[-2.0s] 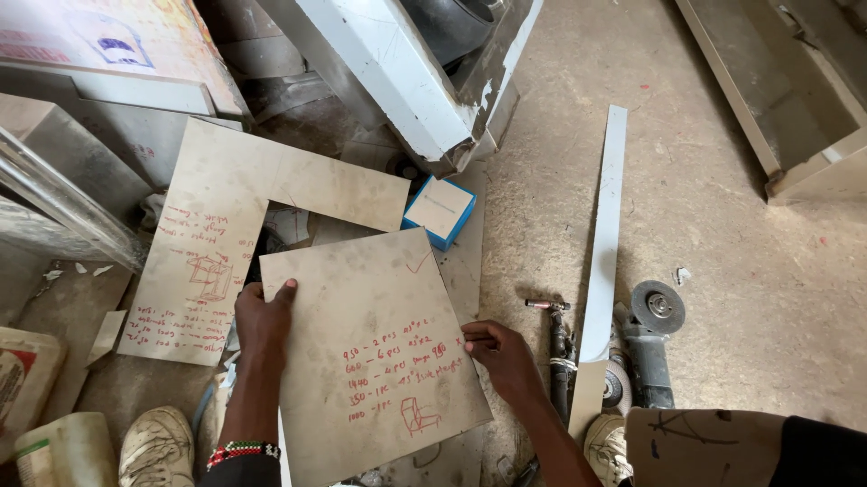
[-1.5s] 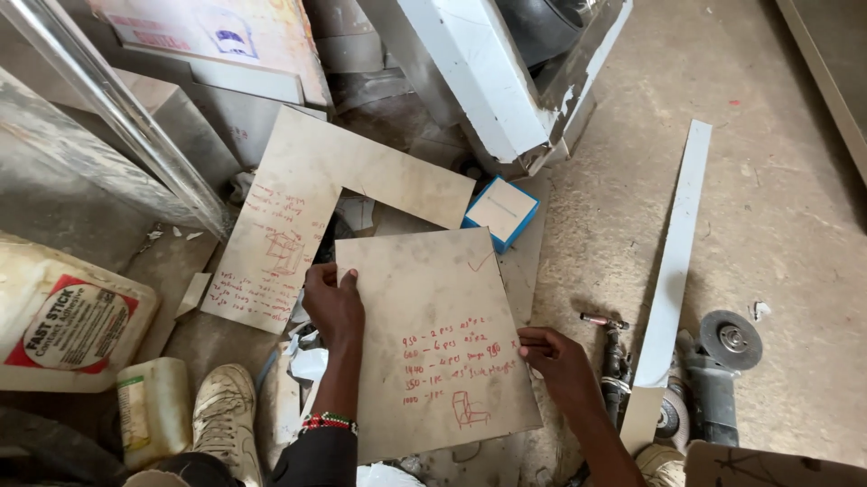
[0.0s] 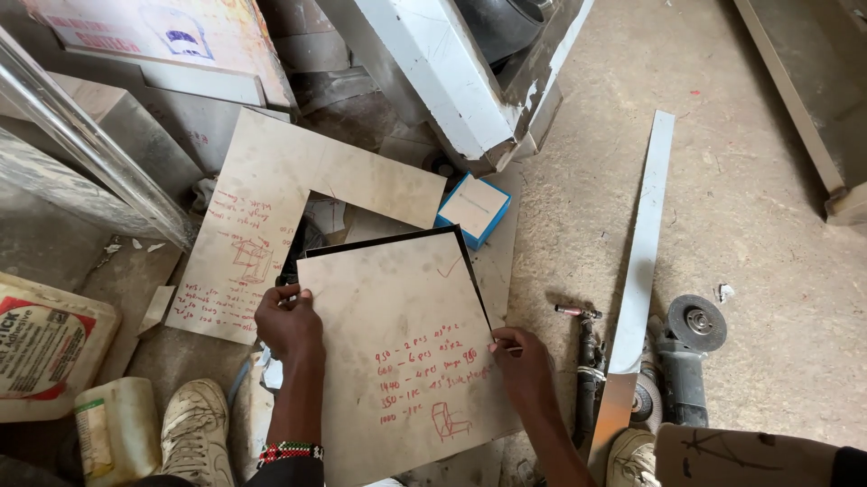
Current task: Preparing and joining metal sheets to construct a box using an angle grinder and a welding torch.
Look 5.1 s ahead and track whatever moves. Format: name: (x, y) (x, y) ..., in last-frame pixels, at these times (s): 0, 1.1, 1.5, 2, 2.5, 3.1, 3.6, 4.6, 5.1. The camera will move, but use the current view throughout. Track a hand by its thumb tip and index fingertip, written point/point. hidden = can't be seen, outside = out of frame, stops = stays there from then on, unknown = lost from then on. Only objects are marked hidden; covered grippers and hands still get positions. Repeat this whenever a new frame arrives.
black welding torch with hose: (588, 361) (588, 361) (588, 361) (588, 361) (588, 360) (635, 300) (578, 278) (549, 306) (597, 330)
left hand: (306, 295)/(303, 291) (316, 310)/(303, 277) (320, 310)/(309, 277) (327, 313)/(319, 280) (328, 313)/(317, 282) (326, 309)/(309, 281) (326, 306)/(308, 278) (314, 315)/(298, 286) (317, 307)/(302, 277)
right hand: (493, 344)/(491, 336) (491, 340)/(489, 322) (494, 337)/(492, 319) (622, 320)/(614, 310) (576, 377)/(601, 369) (639, 283)/(621, 281) (584, 270)/(575, 260) (530, 316)/(539, 304) (578, 332)/(591, 327)

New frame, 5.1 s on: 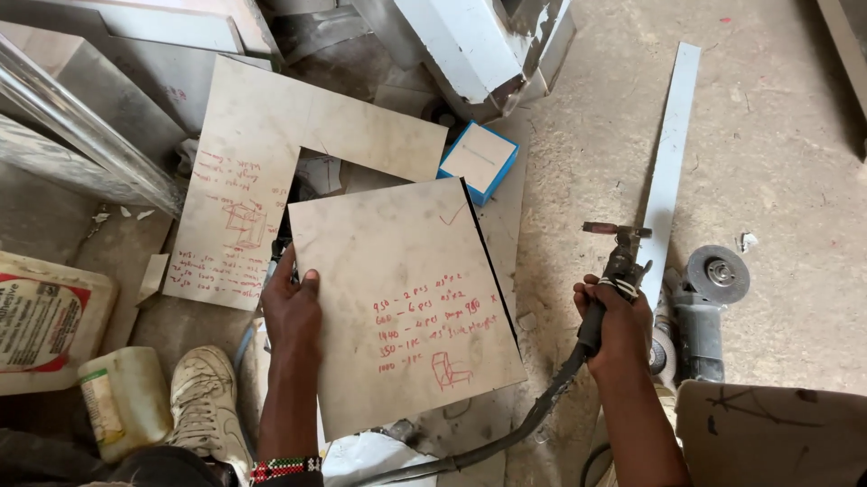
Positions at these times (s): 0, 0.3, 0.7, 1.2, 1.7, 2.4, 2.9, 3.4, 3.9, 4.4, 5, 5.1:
black welding torch with hose: (611, 284) (610, 281) (607, 282) (603, 282) (554, 275) (542, 274) (542, 271) (530, 270) (515, 277) (504, 267) stops
left hand: (310, 270)/(292, 238) (311, 270)/(295, 238) (312, 270)/(297, 239) (313, 269)/(295, 240) (315, 266)/(297, 234) (314, 266)/(297, 235) (315, 267)/(297, 236) (316, 268)/(300, 243) (311, 259)/(305, 240) (311, 282)/(303, 265) stops
right hand: (591, 287)/(604, 281) (590, 287)/(602, 281) (589, 287)/(601, 281) (585, 287)/(598, 281) (531, 286)/(550, 268) (519, 289)/(538, 266) (518, 288)/(539, 264) (508, 286)/(524, 269) (491, 292)/(527, 272) (485, 283)/(517, 266) stops

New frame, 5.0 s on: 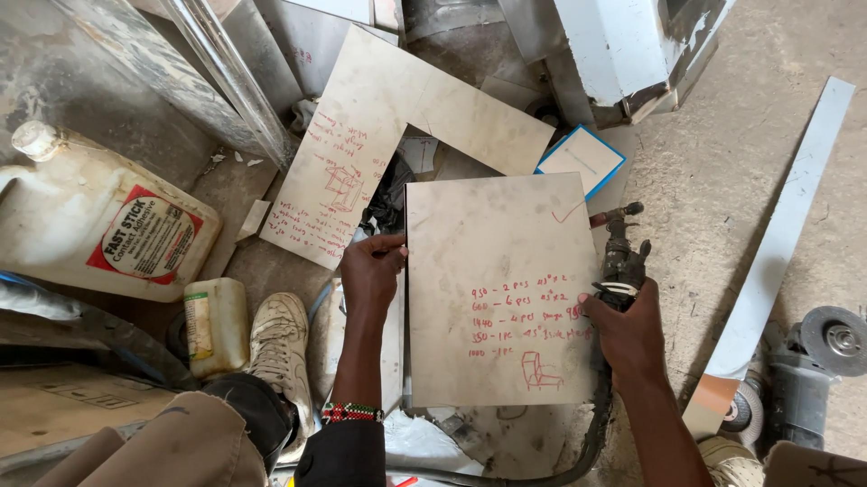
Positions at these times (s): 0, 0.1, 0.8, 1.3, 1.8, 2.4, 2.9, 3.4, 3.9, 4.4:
black welding torch with hose: (615, 280) (615, 280) (613, 283) (627, 292) (639, 288) (619, 285) (621, 285) (615, 286) stops
right hand: (586, 291)/(624, 279) (585, 292)/(624, 280) (587, 298)/(625, 285) (595, 305)/(632, 290) (604, 304)/(634, 292) (588, 296)/(620, 290) (588, 296)/(620, 290) (585, 296)/(619, 291) (589, 301)/(621, 292) (585, 305)/(619, 292)

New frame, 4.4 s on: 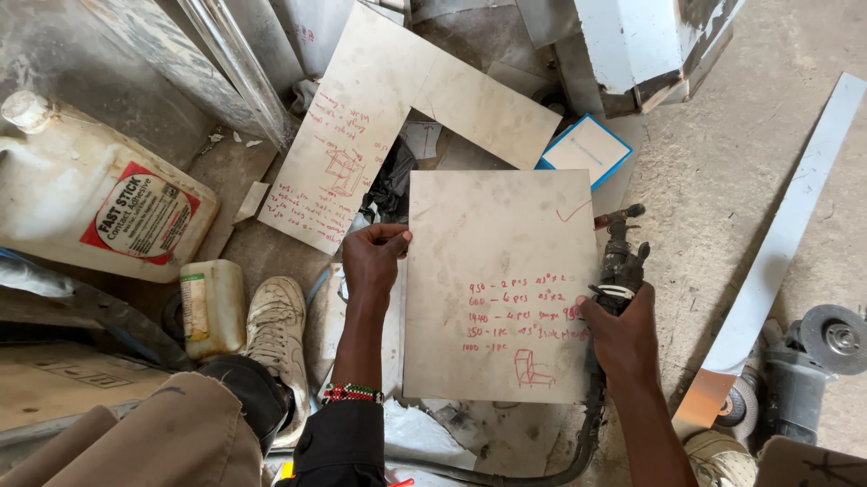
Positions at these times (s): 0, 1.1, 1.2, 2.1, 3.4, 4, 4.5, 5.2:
black welding torch with hose: (614, 281) (614, 282) (613, 282) (638, 291) (473, 201) (449, 208) (442, 207) (438, 204)
right hand: (588, 297)/(621, 285) (593, 298)/(629, 285) (589, 296)/(624, 283) (605, 303)/(626, 287) (471, 186)/(501, 148) (443, 197)/(475, 156) (435, 203)/(468, 158) (428, 209)/(457, 161)

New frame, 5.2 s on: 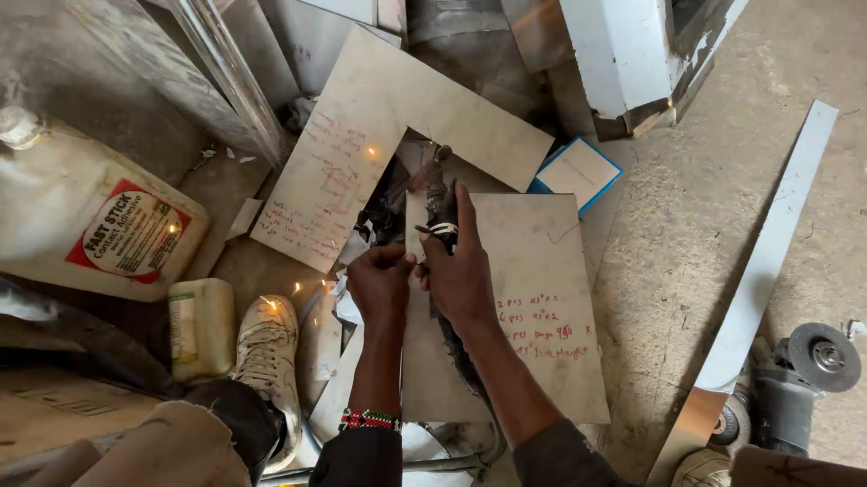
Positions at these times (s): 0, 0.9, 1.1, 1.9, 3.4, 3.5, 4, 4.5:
rectangular metal sheet with red writing: (501, 307) (501, 307) (502, 308) (500, 308) (495, 311) (503, 314) (512, 328) (509, 326)
black welding torch with hose: (440, 227) (445, 233) (445, 232) (447, 232) (588, 295) (659, 333) (688, 403) (666, 406)
left hand: (414, 260)/(407, 252) (413, 259)/(406, 251) (413, 259)/(406, 251) (413, 258)/(404, 251) (412, 267)/(404, 255) (408, 284)/(403, 268) (395, 374)/(388, 362) (422, 405)/(403, 378)
right hand: (431, 233)/(459, 185) (438, 229)/(472, 186) (435, 232)/(469, 188) (434, 234)/(469, 187) (576, 284)/(576, 276) (630, 322)/(642, 329) (654, 402)/(667, 382) (642, 406)/(655, 392)

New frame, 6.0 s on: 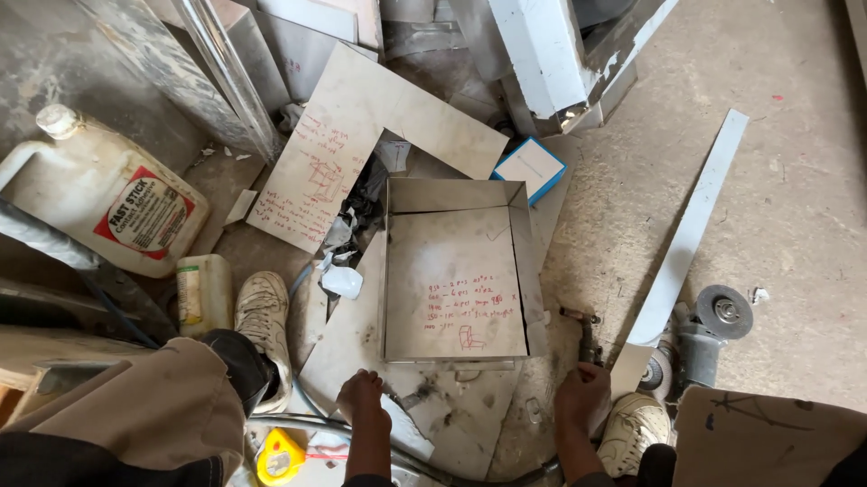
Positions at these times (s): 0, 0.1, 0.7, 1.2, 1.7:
rectangular metal sheet with red writing: (454, 284) (454, 284) (454, 284) (470, 271) (296, 230)
open steel box frame: (458, 271) (458, 271) (461, 268) (468, 254) (475, 266)
left hand: (369, 394)/(370, 387) (369, 376)/(368, 376) (357, 346)/(376, 349) (395, 354)/(401, 343) (247, 274)/(245, 281)
right hand: (579, 373)/(580, 366) (580, 375)/(576, 365) (399, 361)/(410, 348) (425, 334)/(428, 340) (427, 344)/(425, 340)

